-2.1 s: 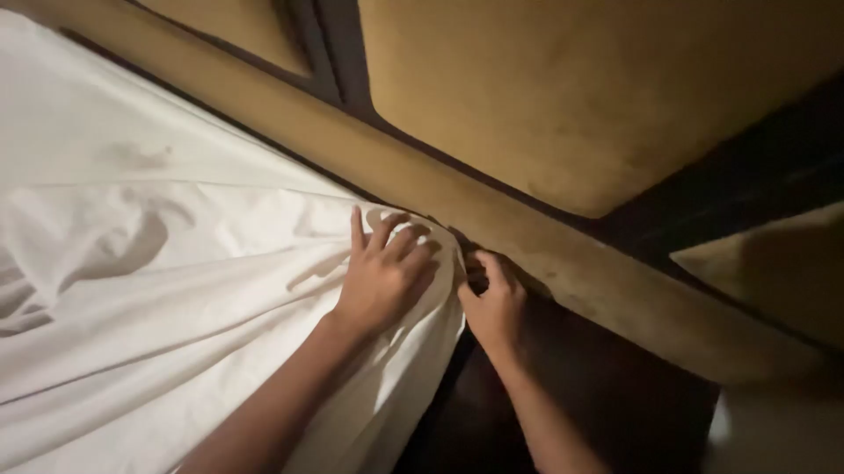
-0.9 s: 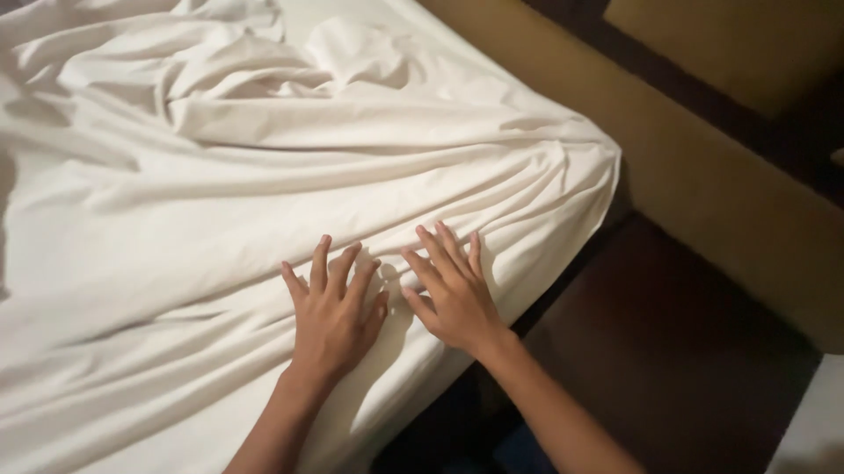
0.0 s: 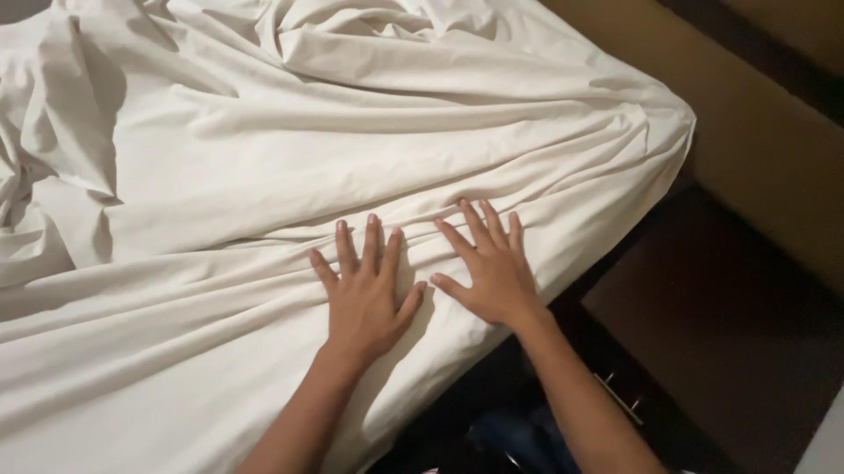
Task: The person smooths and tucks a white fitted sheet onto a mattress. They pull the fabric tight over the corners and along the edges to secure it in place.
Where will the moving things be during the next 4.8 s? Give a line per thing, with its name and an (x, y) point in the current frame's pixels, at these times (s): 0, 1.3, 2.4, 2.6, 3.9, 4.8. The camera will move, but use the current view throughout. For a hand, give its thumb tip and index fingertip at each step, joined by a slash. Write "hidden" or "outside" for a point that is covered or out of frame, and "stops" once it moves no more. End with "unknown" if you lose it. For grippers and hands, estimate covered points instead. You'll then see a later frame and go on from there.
white bed sheet: (264, 211) (282, 213) (277, 237) (272, 237) (268, 231) (272, 240)
left hand: (422, 287)/(394, 229) (441, 293)/(411, 231) (399, 299)/(396, 269) (400, 319)/(392, 302) (338, 323)/(334, 285) (340, 327)/(343, 313)
right hand: (431, 279)/(439, 220) (440, 267)/(449, 216) (456, 266)/(464, 234) (434, 307)/(432, 287) (405, 308)/(392, 279) (393, 309)/(384, 297)

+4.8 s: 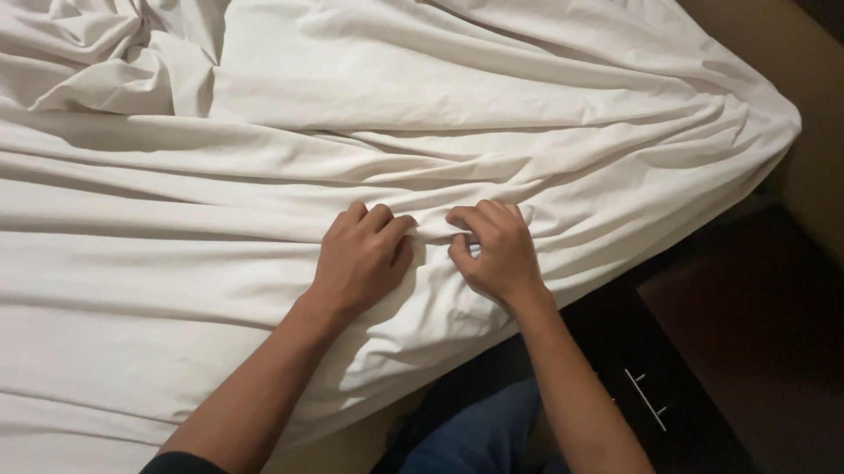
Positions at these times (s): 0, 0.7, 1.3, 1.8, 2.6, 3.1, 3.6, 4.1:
white bed sheet: (323, 178) (317, 180) (317, 194) (324, 201) (318, 207) (317, 208) (316, 191) (308, 194)
left hand: (403, 240)/(411, 226) (402, 265)/(399, 237) (403, 290)/(397, 266) (401, 283)/(401, 280) (406, 308)/(409, 307) (389, 280)/(397, 250) (391, 241)/(390, 233) (394, 248)/(396, 225)
right hand: (457, 237)/(452, 222) (462, 229)/(458, 216) (472, 255)/(472, 240) (457, 277)/(459, 274) (461, 296)/(473, 298) (464, 271)/(464, 251) (430, 231)/(435, 228) (429, 236)/(431, 223)

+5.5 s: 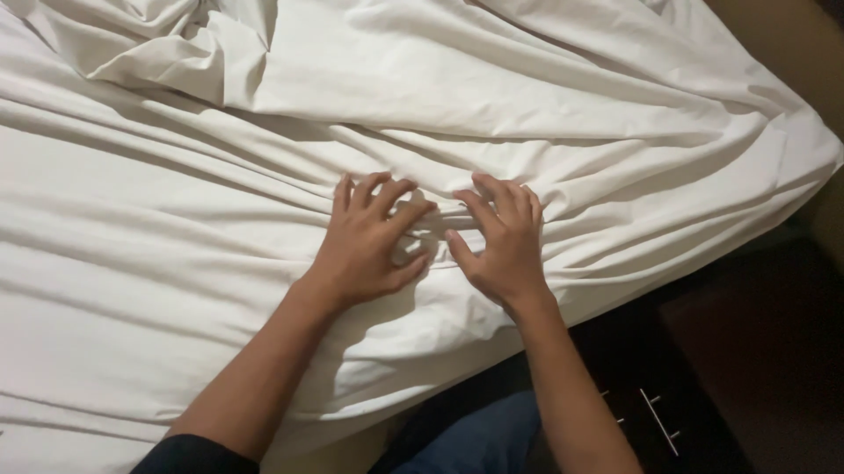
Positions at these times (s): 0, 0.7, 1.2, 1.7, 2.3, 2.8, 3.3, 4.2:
white bed sheet: (336, 171) (335, 173) (322, 171) (321, 170) (174, 152) stops
left hand: (428, 255)/(431, 207) (426, 255)/(425, 225) (423, 250)/(413, 198) (412, 250)/(383, 187) (468, 164)/(435, 81) unknown
right hand: (450, 234)/(456, 198) (455, 239)/(466, 225) (438, 234)/(444, 190) (425, 236)/(437, 183) (542, 129)/(559, 67) outside unknown

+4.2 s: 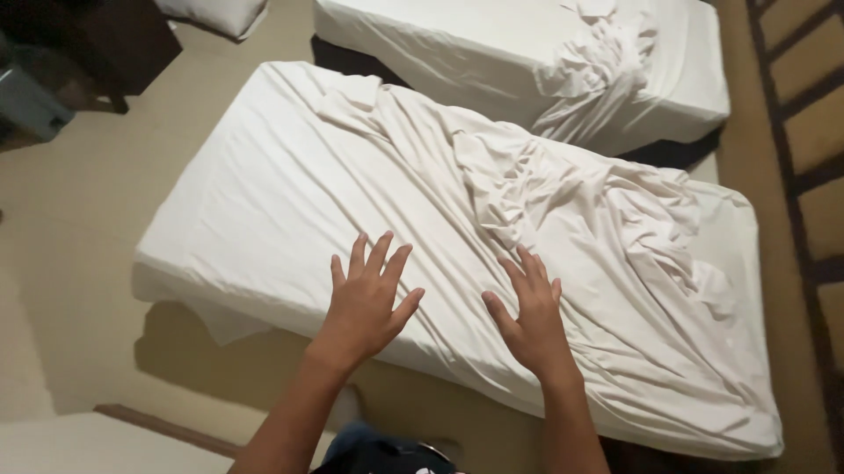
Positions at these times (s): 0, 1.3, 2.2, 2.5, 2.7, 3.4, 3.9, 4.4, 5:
left hand: (418, 294)/(404, 246) (327, 245)/(304, 206) (244, 205)/(230, 164) (215, 200)/(204, 162) (211, 198)/(201, 160) (226, 204)/(210, 165) (157, 182)/(145, 143) (82, 167)/(75, 129) (89, 154)/(85, 116)
right hand: (486, 297)/(502, 261) (387, 240)/(398, 202) (300, 212)/(322, 177) (271, 213)/(295, 179) (272, 209)/(294, 175) (285, 209)/(301, 172) (219, 190)/(241, 154) (145, 180)/(170, 145) (149, 165)/(175, 129)

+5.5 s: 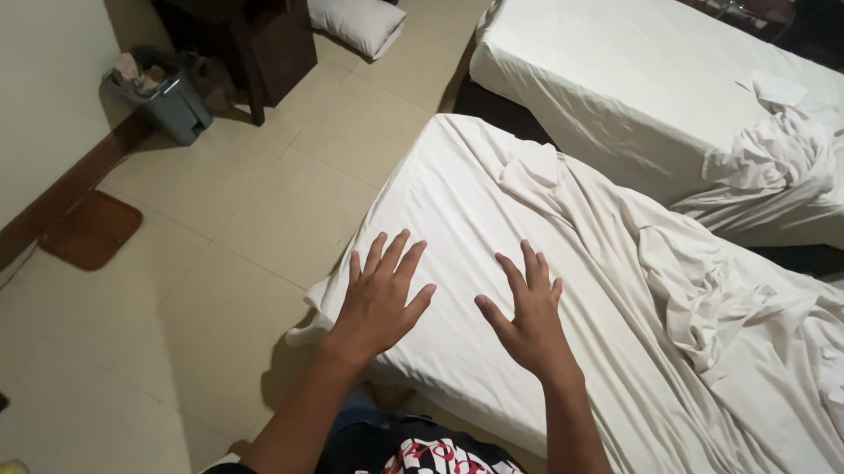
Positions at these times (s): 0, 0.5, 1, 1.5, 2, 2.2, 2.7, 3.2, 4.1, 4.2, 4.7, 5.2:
left hand: (430, 290)/(418, 243) (420, 280)/(408, 234) (356, 243)/(355, 198) (313, 226)/(318, 182) (346, 229)/(352, 185) (366, 235)/(373, 190) (379, 213)/(388, 167) (347, 181)/(365, 141) (323, 186)/(354, 151) (320, 195)/(349, 162) (288, 230)/(326, 197) (287, 218)/(331, 195)
right hand: (479, 303)/(499, 259) (468, 294)/(489, 251) (405, 266)/(439, 225) (358, 256)/(397, 220) (392, 261)/(432, 227) (413, 268)/(455, 236) (429, 270)/(471, 242) (388, 235)/(435, 217) (349, 241)/(402, 234) (344, 250)/(399, 245) (313, 293)/(369, 294) (301, 280)/(357, 296)

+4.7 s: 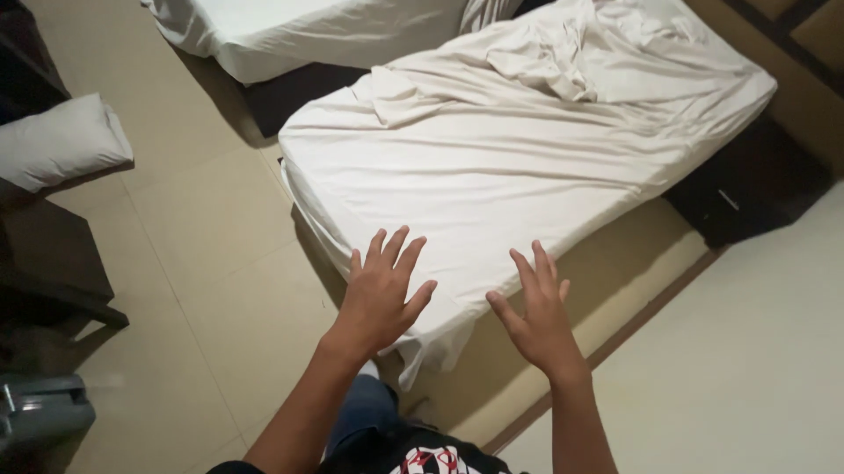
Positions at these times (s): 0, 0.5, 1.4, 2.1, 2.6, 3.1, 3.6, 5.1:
white bed sheet: (514, 132) (514, 132) (514, 132) (514, 132) (514, 132) (514, 132) (453, 175) (434, 173)
left hand: (431, 286)/(418, 238) (420, 281)/(419, 232) (378, 272)/(396, 230) (412, 264)/(426, 227) (420, 261)/(429, 236) (426, 278)/(434, 256) (424, 273)/(423, 268) (429, 327)/(429, 322)
right hand: (489, 295)/(512, 253) (472, 300)/(508, 264) (426, 318)/(475, 296) (493, 321)/(537, 306) (460, 287)/(489, 275) (437, 288)/(458, 274) (442, 286)/(446, 288) (448, 337)/(452, 335)

